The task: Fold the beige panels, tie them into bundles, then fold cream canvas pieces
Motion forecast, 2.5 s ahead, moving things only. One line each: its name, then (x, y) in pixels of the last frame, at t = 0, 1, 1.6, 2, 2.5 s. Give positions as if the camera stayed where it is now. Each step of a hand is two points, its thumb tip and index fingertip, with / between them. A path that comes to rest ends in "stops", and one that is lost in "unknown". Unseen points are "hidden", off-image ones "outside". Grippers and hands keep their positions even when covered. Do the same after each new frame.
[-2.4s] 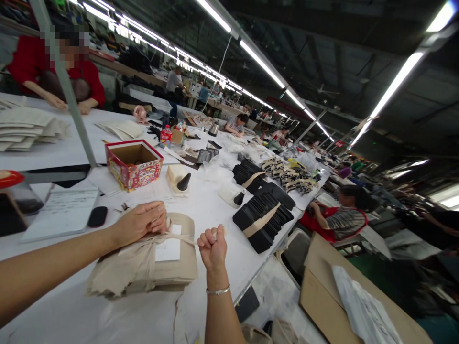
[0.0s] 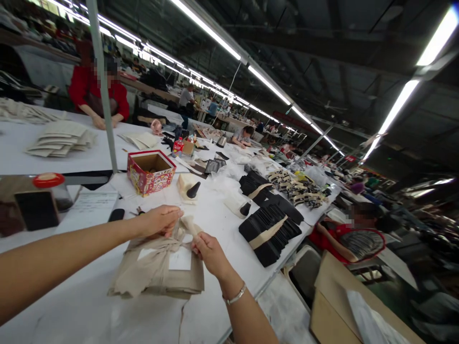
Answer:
left hand: (185, 212)/(172, 220) (187, 211)/(173, 218) (216, 213)/(208, 219) (194, 233)/(190, 239) (200, 232)/(200, 236)
right hand: (194, 236)/(193, 248) (197, 227)/(198, 240) (188, 231)/(188, 240) (191, 231)/(197, 240) (200, 236)/(196, 229)

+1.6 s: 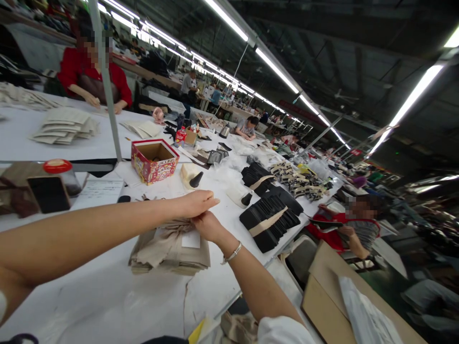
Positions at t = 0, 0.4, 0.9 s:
left hand: (219, 201)/(211, 207) (198, 219)/(194, 225) (203, 218)/(203, 222)
right hand: (191, 218)/(192, 226) (195, 218)/(200, 226) (203, 223)/(199, 216)

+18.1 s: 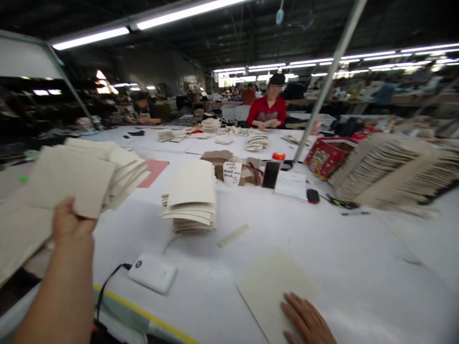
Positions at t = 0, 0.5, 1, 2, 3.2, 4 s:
small stack of folded cream canvas: (90, 177) (220, 241) (281, 246) stops
flat cream canvas sheet: (276, 294) (276, 294) (276, 294) (276, 294) (282, 331) (299, 319)
narrow cream strip: (233, 235) hidden hidden (274, 282) (352, 216) (352, 216)
left hand: (79, 197)/(86, 189) (201, 260)/(203, 246) (235, 240)/(234, 237) (283, 311)/(273, 285) (267, 305)/(255, 269) outside/(277, 300)
right hand: (289, 334)/(283, 309) outside/(281, 333) outside (314, 308)/(312, 294) outside/(316, 311) outside/(330, 336)

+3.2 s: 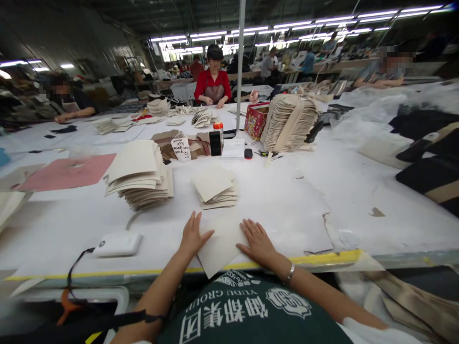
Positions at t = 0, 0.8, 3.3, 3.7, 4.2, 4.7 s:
tall stack of folded cream canvas: (140, 174) (140, 174) (140, 174) (136, 178) (154, 172) (157, 172)
flat cream canvas sheet: (222, 243) (232, 233) hidden hidden (223, 230) (223, 230)
left hand: (210, 232)/(201, 215) (217, 251)/(218, 227) (126, 196)/(129, 198) (132, 196)/(136, 198) (151, 197)/(156, 200) (157, 196)/(162, 197)
right hand: (239, 241)/(241, 223) (253, 241)/(248, 232) (161, 200)/(166, 202) (162, 184)/(159, 193) (179, 167)/(177, 172) (181, 165)/(185, 169)

